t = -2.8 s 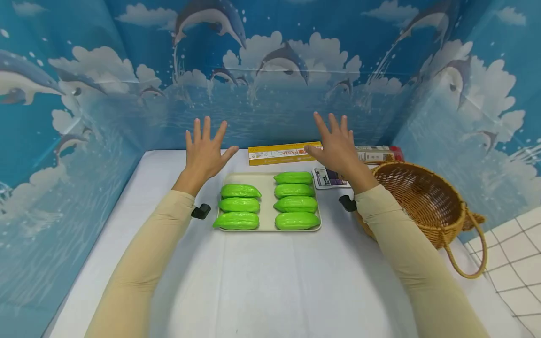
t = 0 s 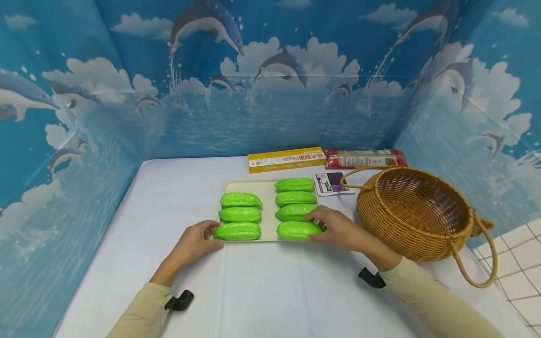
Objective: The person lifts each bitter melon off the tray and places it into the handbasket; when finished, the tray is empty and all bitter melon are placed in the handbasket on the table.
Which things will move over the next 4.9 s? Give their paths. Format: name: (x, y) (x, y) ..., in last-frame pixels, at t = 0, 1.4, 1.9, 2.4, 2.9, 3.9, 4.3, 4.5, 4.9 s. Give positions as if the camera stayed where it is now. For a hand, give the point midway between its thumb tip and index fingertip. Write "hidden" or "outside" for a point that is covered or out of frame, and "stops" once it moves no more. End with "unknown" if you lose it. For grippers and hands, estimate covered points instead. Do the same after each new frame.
green bitter melon: (300, 231) (388, 181) (401, 196) (404, 204) (392, 209) hidden hidden hidden hidden
right hand: (313, 231) (398, 170) (407, 182) (403, 190) (395, 195) (392, 207) (391, 199) (399, 185) (420, 150)

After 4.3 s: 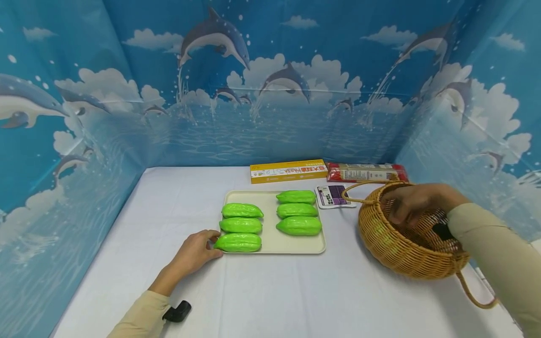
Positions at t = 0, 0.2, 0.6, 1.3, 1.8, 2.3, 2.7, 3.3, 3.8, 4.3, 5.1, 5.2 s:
green bitter melon: (299, 225) (299, 225) (299, 225) (299, 225) (299, 225) (300, 224) (300, 225) (299, 225) (300, 226) (300, 224) (303, 217) (306, 215)
right hand: (393, 212) (400, 198) (421, 165) (354, 181) (322, 211) (318, 220) (317, 223) (317, 223) (316, 225) (317, 224) (320, 217) (323, 213)

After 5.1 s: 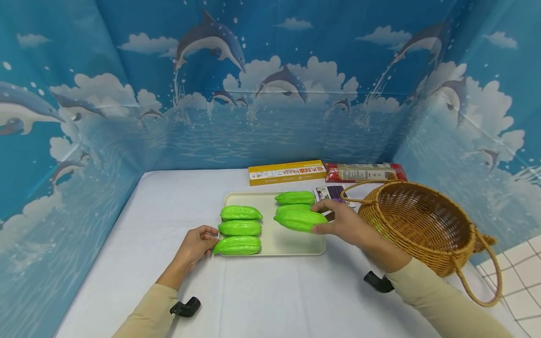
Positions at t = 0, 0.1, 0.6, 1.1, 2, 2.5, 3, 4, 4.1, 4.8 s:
green bitter melon: (301, 219) (304, 216) (331, 195) (362, 176) (414, 188) (416, 207) (400, 213) (400, 229) stops
right hand: (319, 219) (321, 215) (345, 193) (377, 174) (425, 182) (424, 200) (406, 208) (403, 222) (403, 222) (402, 215)

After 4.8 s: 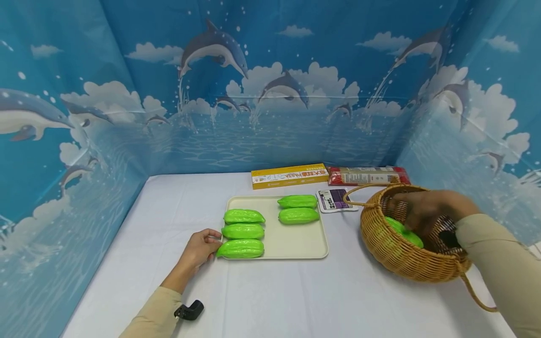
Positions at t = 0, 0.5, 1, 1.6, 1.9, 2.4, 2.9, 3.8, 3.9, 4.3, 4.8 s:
green bitter melon: (299, 216) (299, 216) (299, 216) (299, 216) (298, 216) (294, 213) (290, 214) (298, 207) (299, 205) (305, 192) (339, 174)
right hand: (405, 218) (413, 193) (359, 190) (325, 205) (317, 210) (312, 213) (310, 214) (318, 209) (320, 207) (328, 194) (364, 177)

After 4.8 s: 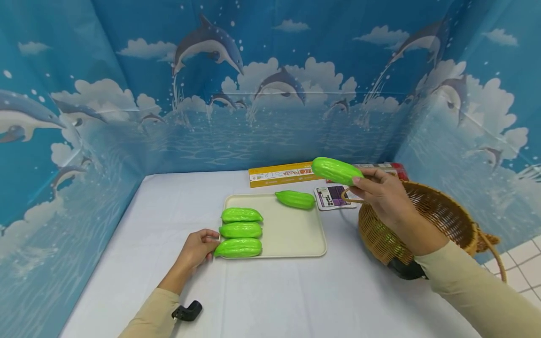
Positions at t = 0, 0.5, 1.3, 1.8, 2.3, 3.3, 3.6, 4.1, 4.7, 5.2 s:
green bitter melon: (337, 172) (374, 162) (408, 174) (411, 184) (411, 205) (402, 228) stops
right hand: (362, 175) (395, 163) (428, 176) (425, 181) (422, 197) (403, 218) (405, 218) (421, 178) (369, 193) (328, 196)

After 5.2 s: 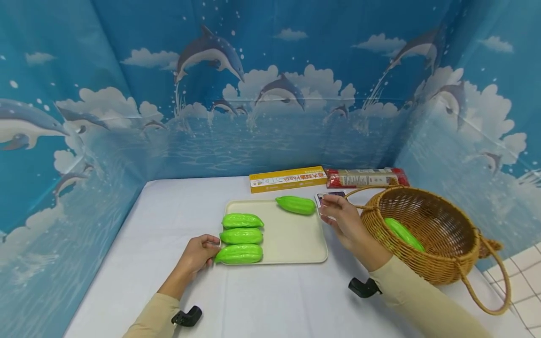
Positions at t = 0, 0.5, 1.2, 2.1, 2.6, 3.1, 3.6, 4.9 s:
green bitter melon: (296, 205) (296, 205) (294, 204) (293, 200) (297, 207) (346, 203) (368, 202) (414, 209)
right hand: (328, 200) (317, 192) (303, 199) (301, 196) (306, 200) (354, 195) (377, 194) (417, 195)

